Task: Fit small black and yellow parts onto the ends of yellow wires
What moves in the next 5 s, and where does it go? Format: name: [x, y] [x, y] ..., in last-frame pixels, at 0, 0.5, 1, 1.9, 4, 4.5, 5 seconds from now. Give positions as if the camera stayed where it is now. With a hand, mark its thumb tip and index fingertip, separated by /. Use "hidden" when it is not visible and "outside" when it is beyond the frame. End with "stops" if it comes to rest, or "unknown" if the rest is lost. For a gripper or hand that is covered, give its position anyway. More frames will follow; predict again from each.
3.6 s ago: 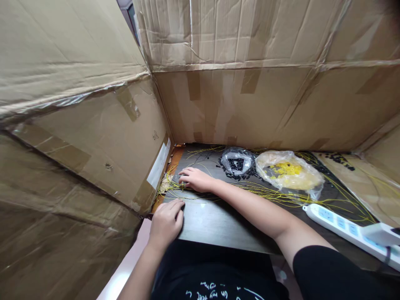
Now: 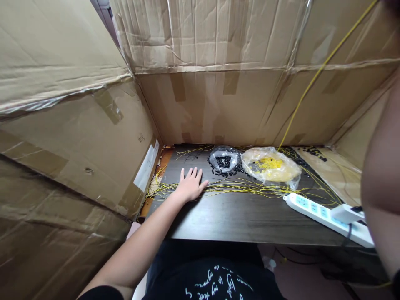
thin yellow wire: hidden hidden hidden [193, 159] [260, 152] [219, 172] [218, 180]
left hand: [208, 181]/[202, 171] [210, 178]/[206, 170] [217, 189]/[218, 185] [168, 160]/[178, 161] [212, 166]/[212, 158] [227, 174]/[226, 176] [211, 173]/[212, 176]

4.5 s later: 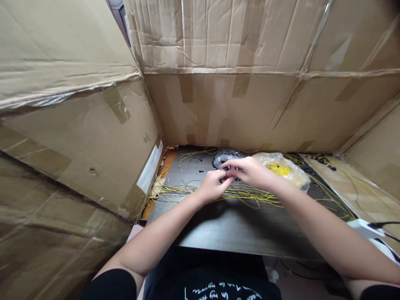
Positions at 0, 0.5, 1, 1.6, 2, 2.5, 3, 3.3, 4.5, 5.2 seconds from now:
thin yellow wire: [226, 177] [224, 185] [223, 187] stops
left hand: [234, 179]/[233, 182] [217, 178]/[218, 181] [223, 183]/[225, 183] [221, 181]/[221, 184] [222, 185]/[222, 186] [222, 184]/[223, 184] [222, 180]/[222, 181] [221, 179]/[220, 180] [223, 183]/[223, 184] [224, 182]/[222, 183]
right hand: [230, 172]/[222, 169] [235, 178]/[231, 175] [229, 181]/[225, 176] [228, 182]/[226, 182] stops

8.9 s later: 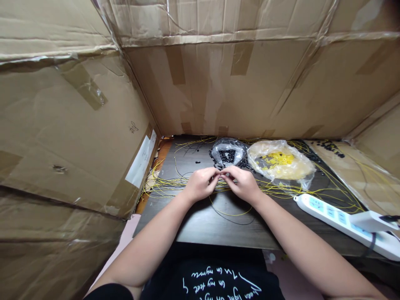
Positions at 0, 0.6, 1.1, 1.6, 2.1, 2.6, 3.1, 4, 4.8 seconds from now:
thin yellow wire: [220, 184] [220, 185] [219, 184] [220, 184] [209, 180] [207, 179] [209, 179] [219, 178] [218, 178]
left hand: [219, 177]/[221, 177] [220, 177]/[222, 178] [219, 176]/[219, 176] [220, 176]/[220, 178] [208, 166]/[209, 167] [208, 166]/[209, 166] [209, 167]/[210, 169] [221, 169]/[220, 172] [218, 169]/[219, 171]
right hand: [224, 178]/[221, 174] [224, 176]/[223, 178] [225, 175]/[220, 173] [224, 176]/[222, 177] [226, 167]/[224, 167] [214, 166]/[217, 167] [217, 162]/[214, 161] [223, 169]/[220, 168] [223, 168]/[221, 170]

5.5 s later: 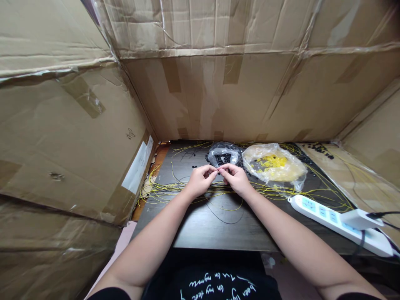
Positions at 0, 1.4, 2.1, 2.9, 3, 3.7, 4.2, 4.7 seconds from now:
thin yellow wire: [217, 182] [216, 183] [216, 184] [208, 184] [207, 184] [208, 183] [210, 183] [216, 184]
left hand: [219, 173]/[219, 175] [216, 174]/[218, 176] [215, 176]/[215, 178] [211, 172]/[213, 174] [210, 170]/[212, 173] [210, 169]/[211, 171] [213, 170]/[213, 172] [216, 173]/[218, 172]
right hand: [220, 170]/[218, 171] [220, 172]/[219, 174] [219, 176]/[218, 175] [208, 188]/[207, 176] [205, 194]/[202, 182] [205, 197]/[199, 185] [207, 198]/[200, 190] [221, 175]/[217, 170]

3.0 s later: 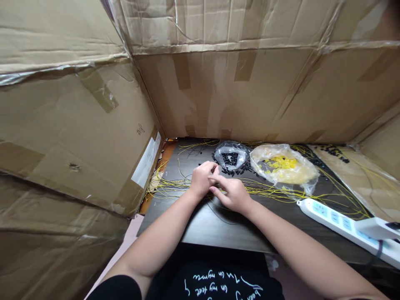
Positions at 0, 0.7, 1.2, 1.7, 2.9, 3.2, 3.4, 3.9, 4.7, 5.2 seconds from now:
thin yellow wire: [214, 182] [214, 181] [216, 181] [222, 182] [218, 179] [218, 178] [219, 179] [220, 184] [222, 182] [223, 183]
left hand: [217, 168]/[219, 171] [217, 167]/[217, 169] [220, 168]/[220, 170] [223, 171]/[225, 170] [219, 169]/[219, 169] [219, 168]/[220, 167] [220, 169]/[222, 166] [228, 177]/[226, 176] [225, 175]/[225, 175] [225, 174]/[225, 174]
right hand: [212, 191]/[209, 179] [212, 195]/[206, 182] [213, 195]/[206, 188] [228, 173]/[224, 168] [223, 176]/[219, 167] [233, 171]/[224, 163] [236, 167]/[228, 160] [224, 175]/[219, 167] [219, 233]/[199, 224] unknown

